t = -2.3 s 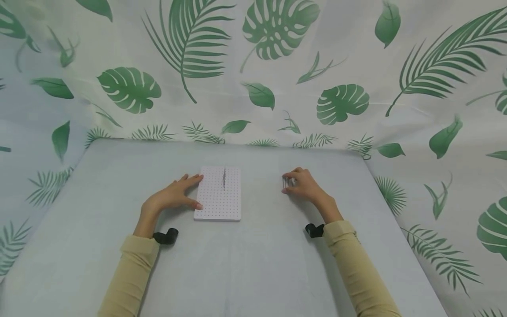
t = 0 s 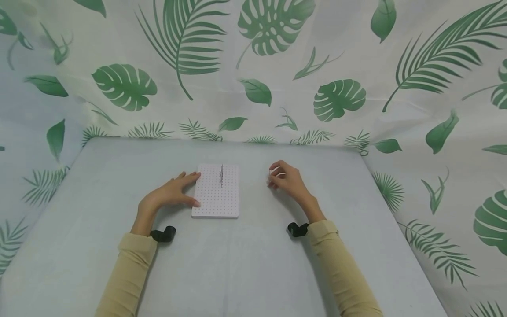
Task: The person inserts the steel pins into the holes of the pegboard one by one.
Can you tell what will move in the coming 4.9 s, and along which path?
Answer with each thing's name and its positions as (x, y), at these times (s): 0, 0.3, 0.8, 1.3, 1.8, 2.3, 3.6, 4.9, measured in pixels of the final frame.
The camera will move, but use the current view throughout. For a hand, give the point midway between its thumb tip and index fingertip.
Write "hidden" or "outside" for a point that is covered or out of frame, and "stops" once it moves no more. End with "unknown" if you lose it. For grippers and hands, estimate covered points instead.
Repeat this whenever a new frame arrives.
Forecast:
thin steel pin: (269, 179) (264, 177) (255, 176) (247, 175) (242, 173) (234, 172) (227, 169) (227, 169)
right hand: (278, 174) (272, 173) (264, 171) (256, 168) (249, 166) (244, 163) (236, 164) (243, 169)

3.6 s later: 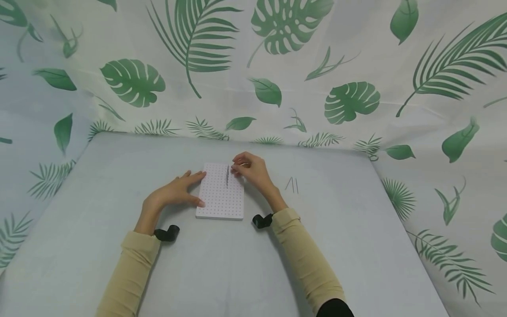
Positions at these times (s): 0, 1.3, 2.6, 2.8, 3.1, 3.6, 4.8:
right hand: (242, 165) (250, 170) (282, 177) (285, 177) (290, 179) (296, 182) (298, 182)

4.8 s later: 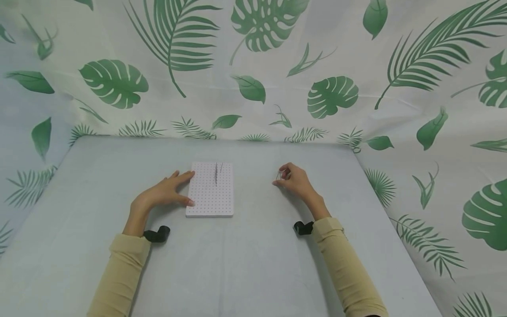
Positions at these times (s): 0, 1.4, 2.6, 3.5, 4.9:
thin steel pin: (278, 177) (259, 174) (239, 171) (230, 169) (221, 169)
right hand: (285, 177) (267, 171) (248, 167) (240, 166) (233, 165)

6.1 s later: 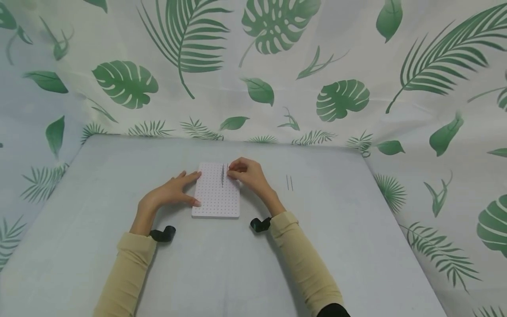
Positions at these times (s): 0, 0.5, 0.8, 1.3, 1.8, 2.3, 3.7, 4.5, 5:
right hand: (238, 171) (246, 172) (255, 173) (268, 176) (276, 176) (289, 176) (296, 182) (302, 178) (300, 175)

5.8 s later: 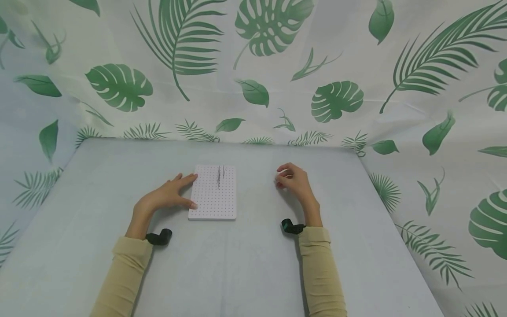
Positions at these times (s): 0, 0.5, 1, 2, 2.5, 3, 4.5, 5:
thin steel pin: (276, 180) (270, 179) (265, 179) (252, 179) (247, 178) (241, 178) (225, 175) (224, 176)
right hand: (286, 174) (280, 175) (274, 175) (261, 176) (256, 178) (250, 176) (236, 173) (234, 175)

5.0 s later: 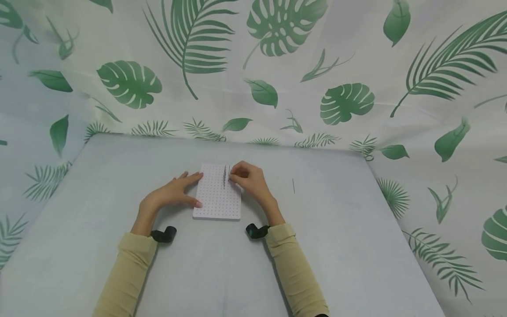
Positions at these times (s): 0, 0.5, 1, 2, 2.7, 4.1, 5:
right hand: (240, 175) (242, 175) (255, 176) (289, 178) (303, 184) (308, 183) (303, 180)

